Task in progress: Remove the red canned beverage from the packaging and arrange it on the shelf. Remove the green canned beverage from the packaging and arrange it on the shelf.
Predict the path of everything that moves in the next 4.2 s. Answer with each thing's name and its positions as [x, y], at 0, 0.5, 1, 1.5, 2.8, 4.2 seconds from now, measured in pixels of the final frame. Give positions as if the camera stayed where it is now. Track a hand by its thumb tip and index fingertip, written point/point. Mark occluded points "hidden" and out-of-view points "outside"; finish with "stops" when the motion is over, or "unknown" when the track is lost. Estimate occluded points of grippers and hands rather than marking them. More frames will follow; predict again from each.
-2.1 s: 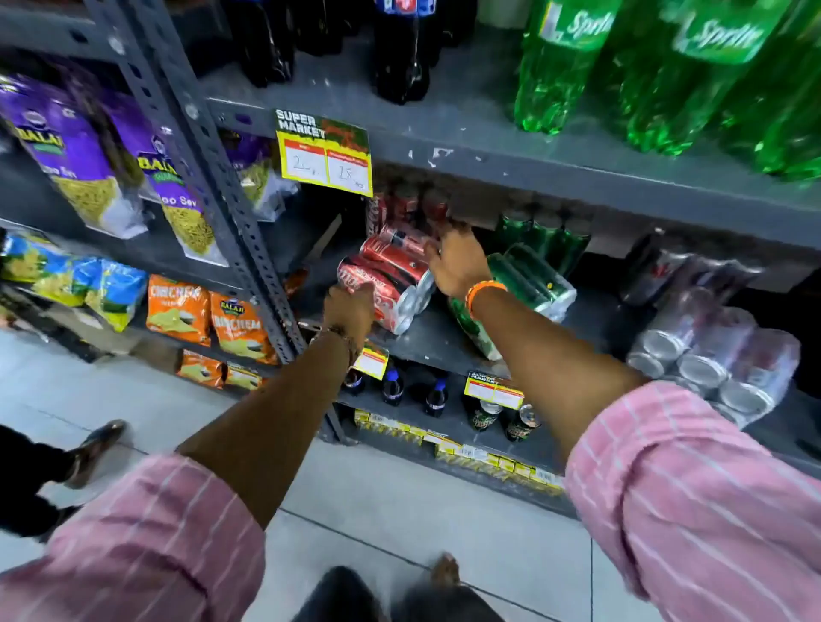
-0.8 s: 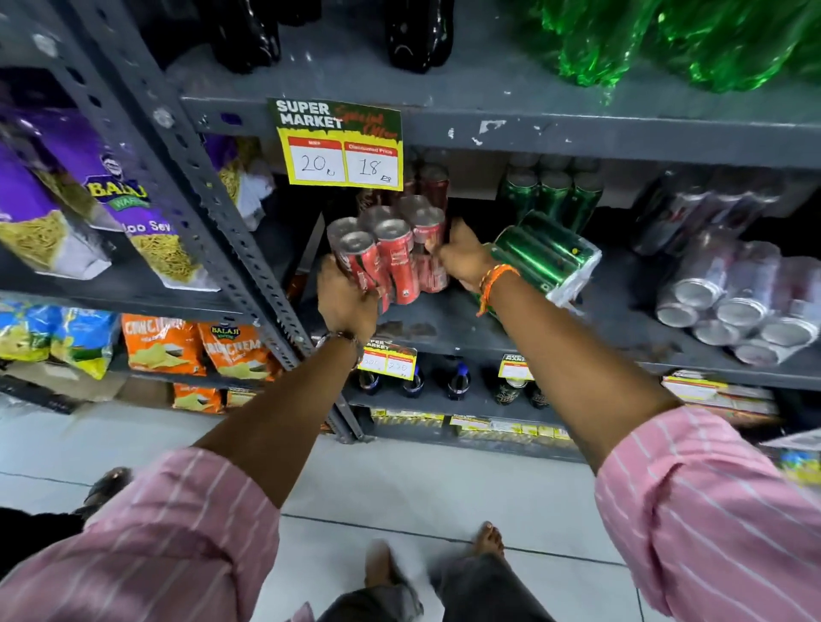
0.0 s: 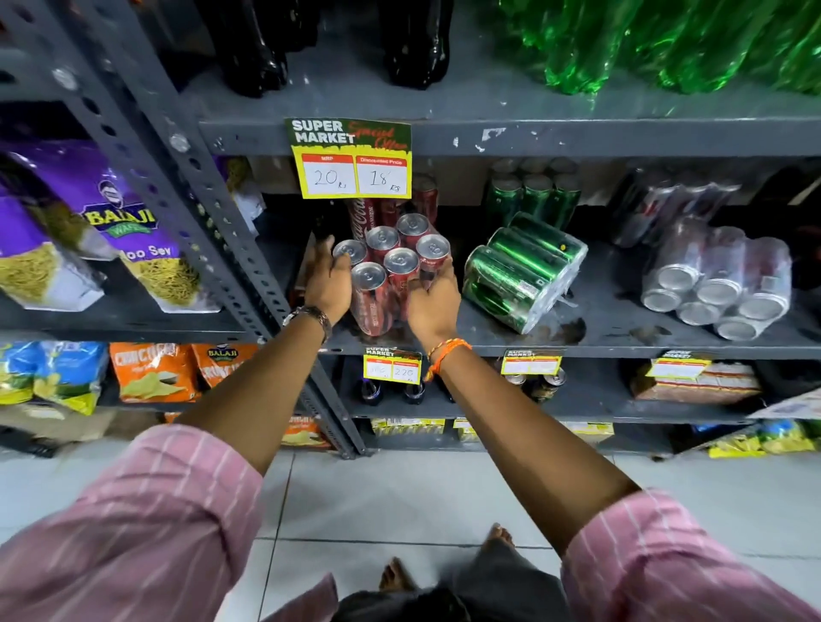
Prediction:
green can six-pack: [525, 271] [525, 271] [525, 271] [525, 271] [525, 269] [542, 270]
left hand: [343, 253]/[332, 237] [361, 299]/[357, 274] [364, 215]/[376, 220] [356, 209]/[353, 215] [536, 284]/[531, 267] [561, 312]/[519, 283]
right hand: [412, 280]/[439, 256] [410, 246]/[424, 227] [414, 275]/[440, 274] [427, 273]/[437, 262] [556, 219]/[561, 214] [600, 282]/[604, 264]

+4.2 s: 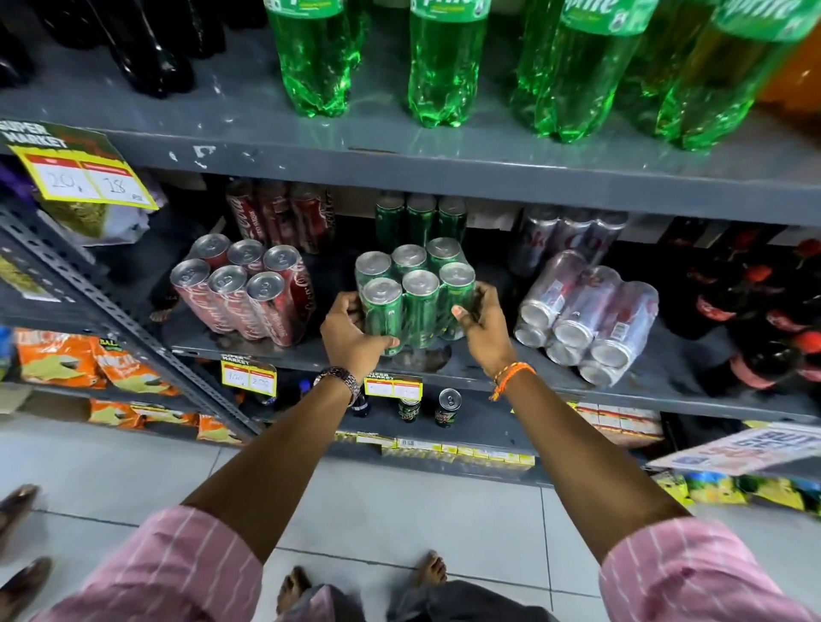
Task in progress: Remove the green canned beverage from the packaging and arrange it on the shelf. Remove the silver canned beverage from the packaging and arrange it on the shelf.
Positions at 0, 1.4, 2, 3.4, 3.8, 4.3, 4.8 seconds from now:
silver Diet Coke can six-pack: [586, 317] [586, 317] [586, 317] [586, 317] [584, 315] [580, 317] [602, 297]
left hand: [404, 339]/[367, 304] [381, 231]/[393, 242] [382, 211]/[398, 245] [415, 236]/[427, 231] [579, 285]/[553, 276] [573, 287]/[555, 293] [569, 297]/[556, 269]
right hand: [458, 312]/[468, 293] [456, 302]/[474, 293] [458, 308]/[460, 296] [553, 272]/[555, 260] [627, 307]/[636, 327] [620, 304]/[641, 320] [635, 318]/[665, 322]

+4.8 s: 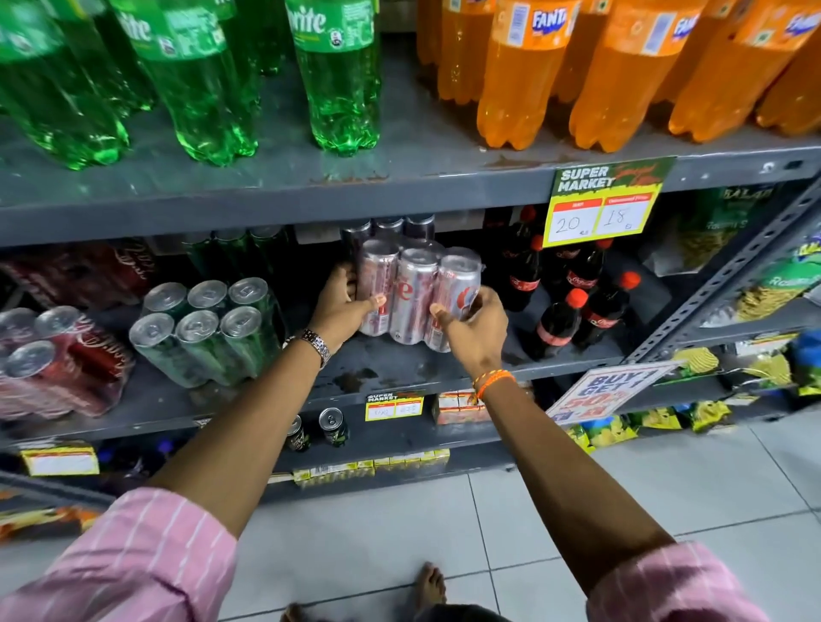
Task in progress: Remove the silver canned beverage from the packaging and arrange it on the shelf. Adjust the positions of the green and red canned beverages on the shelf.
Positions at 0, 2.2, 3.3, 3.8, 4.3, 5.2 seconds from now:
silver Diet Coke can six-pack: [416, 292] [404, 310] [406, 309] [406, 317] [407, 324] [412, 323]
left hand: [380, 299]/[364, 274] [405, 249]/[403, 237] [378, 351]/[358, 325] [388, 360]/[361, 332] [388, 366]/[363, 335] [197, 384]/[148, 356]
right hand: [435, 308]/[461, 306] [405, 334]/[429, 322] [430, 341]/[448, 317] [433, 343]/[450, 315] [431, 354]/[452, 323] [323, 362]/[335, 338]

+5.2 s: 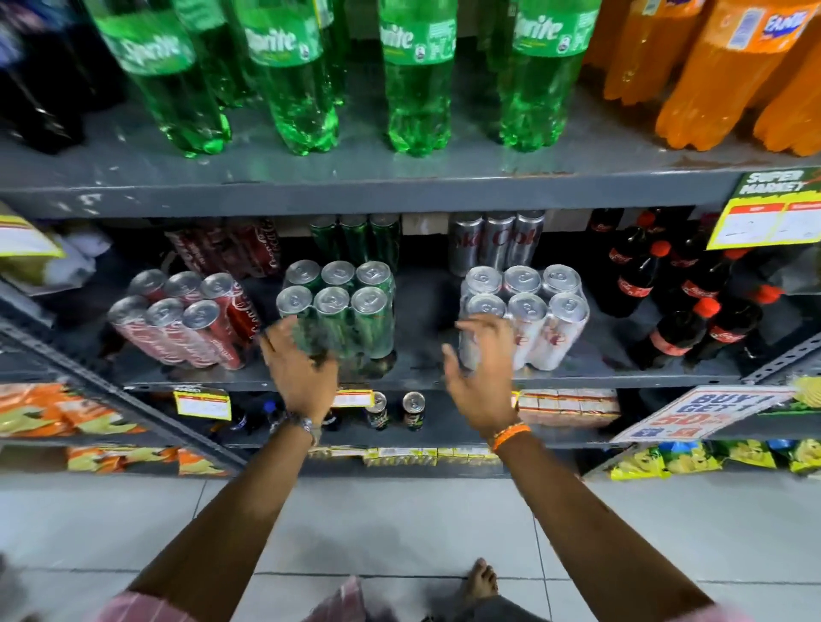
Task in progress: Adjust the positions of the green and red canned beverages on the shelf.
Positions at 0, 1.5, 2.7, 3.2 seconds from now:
red Coca-Cola can six-pack: [183, 318] [183, 318] [199, 323] [200, 323]
left hand: [329, 352]/[293, 322] [320, 355]/[297, 326] [148, 353]/[134, 342] [141, 351]/[133, 344]
right hand: [448, 343]/[462, 322] [365, 351]/[398, 318] [221, 352]/[231, 324] [214, 349]/[224, 328]

